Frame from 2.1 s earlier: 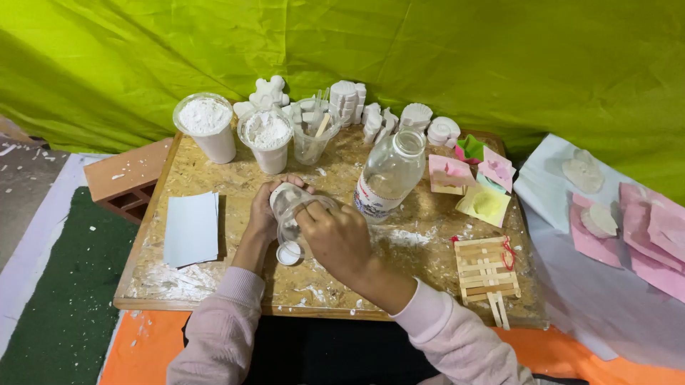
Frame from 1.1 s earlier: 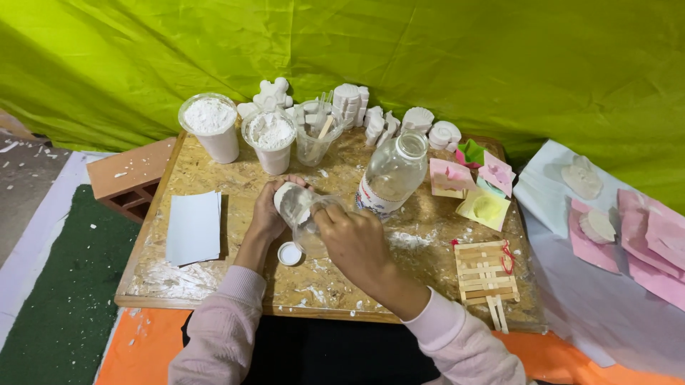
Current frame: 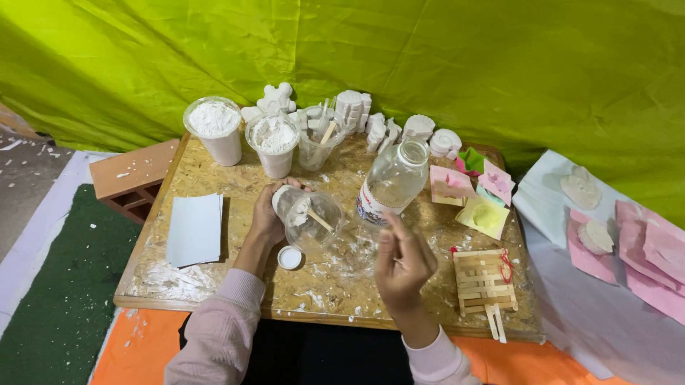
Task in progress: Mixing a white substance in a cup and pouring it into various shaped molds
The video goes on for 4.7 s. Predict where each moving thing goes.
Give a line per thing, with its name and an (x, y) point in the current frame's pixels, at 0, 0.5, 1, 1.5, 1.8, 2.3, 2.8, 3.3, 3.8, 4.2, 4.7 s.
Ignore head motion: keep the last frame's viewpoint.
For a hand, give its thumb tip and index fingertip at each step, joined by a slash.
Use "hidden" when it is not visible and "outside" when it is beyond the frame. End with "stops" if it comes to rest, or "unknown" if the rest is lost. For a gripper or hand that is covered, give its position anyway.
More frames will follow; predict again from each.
clear plastic mixing cup: (306, 215) (305, 215) (311, 187) (320, 186) (320, 184) (321, 184) (320, 183) (316, 183) (311, 214) (306, 211) (301, 210)
wooden stirring stick: (319, 219) (316, 220) (323, 189) (333, 188) (333, 187) (334, 187) (334, 187) (327, 185) (322, 217) (319, 212) (304, 214)
clear labeled water bottle: (393, 184) (394, 181) (382, 187) (378, 197) (382, 196) (385, 194) (385, 193) (372, 191) (384, 179) stops
left hand: (279, 181)/(299, 182) (279, 184)/(298, 187) (283, 178)/(308, 188) (284, 179)/(312, 189) (285, 178)/(311, 189) (286, 178)/(312, 189) (285, 177)/(311, 188) (283, 178)/(308, 187) (283, 184)/(297, 182) (279, 182)/(291, 181) (281, 184)/(292, 183)
right hand: (388, 228)/(390, 211) (361, 199)/(406, 164) (355, 219)/(397, 164) (361, 238)/(392, 169) (377, 238)/(396, 169) (386, 234)/(397, 164) (390, 231)/(394, 160) (358, 236)/(384, 163) (357, 204)/(398, 160) (389, 204)/(443, 175) (313, 221)/(321, 225)

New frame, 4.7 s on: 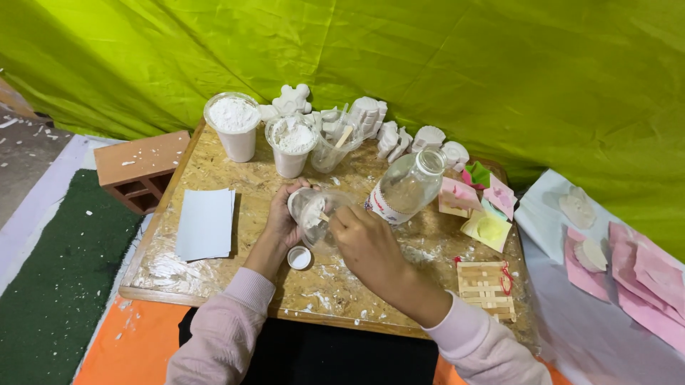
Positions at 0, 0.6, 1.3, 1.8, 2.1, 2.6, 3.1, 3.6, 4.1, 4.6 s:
wooden stirring stick: (324, 217) (319, 216) (303, 213) (309, 212) (313, 211) (318, 210) (323, 212) (318, 212) stops
right hand: (333, 224)/(340, 230) (330, 218)/(330, 225) (317, 218)/(315, 219) (326, 217)/(326, 223) (321, 214)/(320, 220) (337, 212)/(334, 215) (341, 220)/(334, 216) (327, 224)/(325, 226) (328, 219)/(320, 214) (331, 220)/(329, 220)

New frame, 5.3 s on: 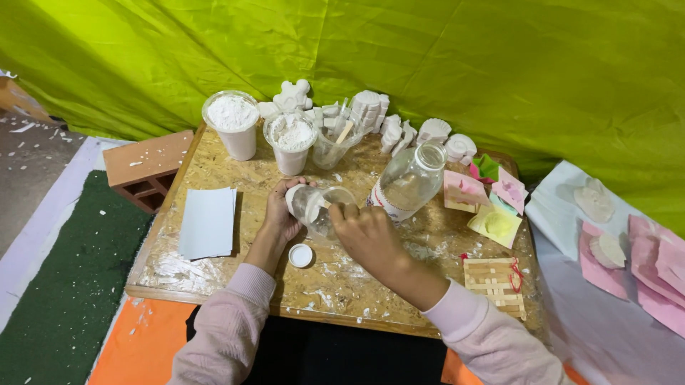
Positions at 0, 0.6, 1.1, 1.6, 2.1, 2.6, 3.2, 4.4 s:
wooden stirring stick: (324, 203) (328, 208) (324, 211) (321, 211) (316, 216) (319, 200) (315, 213) (310, 216)
right hand: (346, 212)/(343, 212) (351, 219)/(349, 216) (340, 221)/(337, 218) (343, 218)/(342, 220) (332, 223)/(331, 221) (335, 210)/(331, 204) (336, 216)/(333, 213) (328, 221)/(323, 216)

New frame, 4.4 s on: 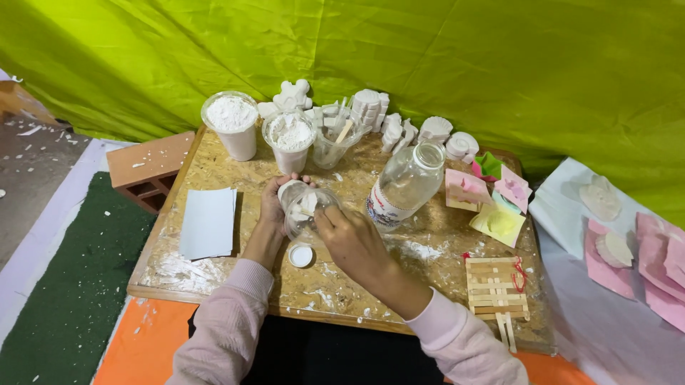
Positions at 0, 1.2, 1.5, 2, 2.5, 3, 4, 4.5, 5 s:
wooden stirring stick: (307, 213) (307, 215) (303, 211) (309, 206) (306, 213) (317, 196) (317, 201) (317, 208) (318, 215)
right hand: (325, 217)/(320, 212) (324, 222)/(320, 219) (317, 219)/(313, 210) (328, 212)/(323, 205) (314, 220)/(308, 212) (332, 203)/(326, 198) (331, 208)/(329, 206) (315, 211)/(311, 205) (333, 221)/(328, 218)

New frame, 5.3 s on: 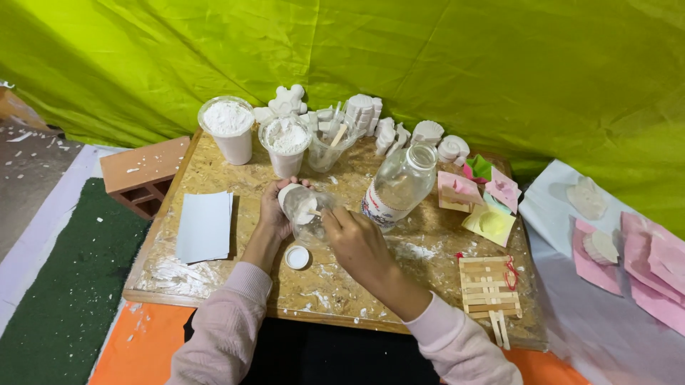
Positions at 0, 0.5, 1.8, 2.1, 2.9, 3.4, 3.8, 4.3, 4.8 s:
wooden stirring stick: (315, 213) (318, 207) (312, 200) (307, 212) (313, 201) (314, 196) (315, 196) (316, 219) (306, 215)
right hand: (330, 218)/(324, 214) (332, 210)/(329, 209) (329, 210)/(325, 203) (325, 215)/(320, 209) (324, 206)/(321, 199) (328, 204)/(325, 199) (330, 205)/(326, 198) (328, 226)/(324, 219) (317, 216)/(315, 214)

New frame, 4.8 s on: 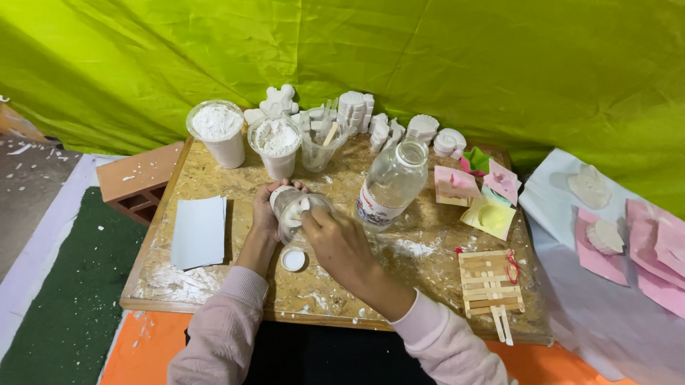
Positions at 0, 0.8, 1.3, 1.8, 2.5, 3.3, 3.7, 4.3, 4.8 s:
wooden stirring stick: (296, 216) (301, 213) (305, 201) (296, 203) (297, 215) (304, 199) (301, 198) (293, 218) (292, 216)
right hand: (308, 217)/(306, 215) (318, 213)/(312, 208) (321, 206)/(316, 200) (310, 212)/(307, 206) (313, 216)/(309, 207) (320, 207)/(316, 200) (314, 207)/(310, 201) (305, 220)/(304, 215) (302, 219)/(300, 217)

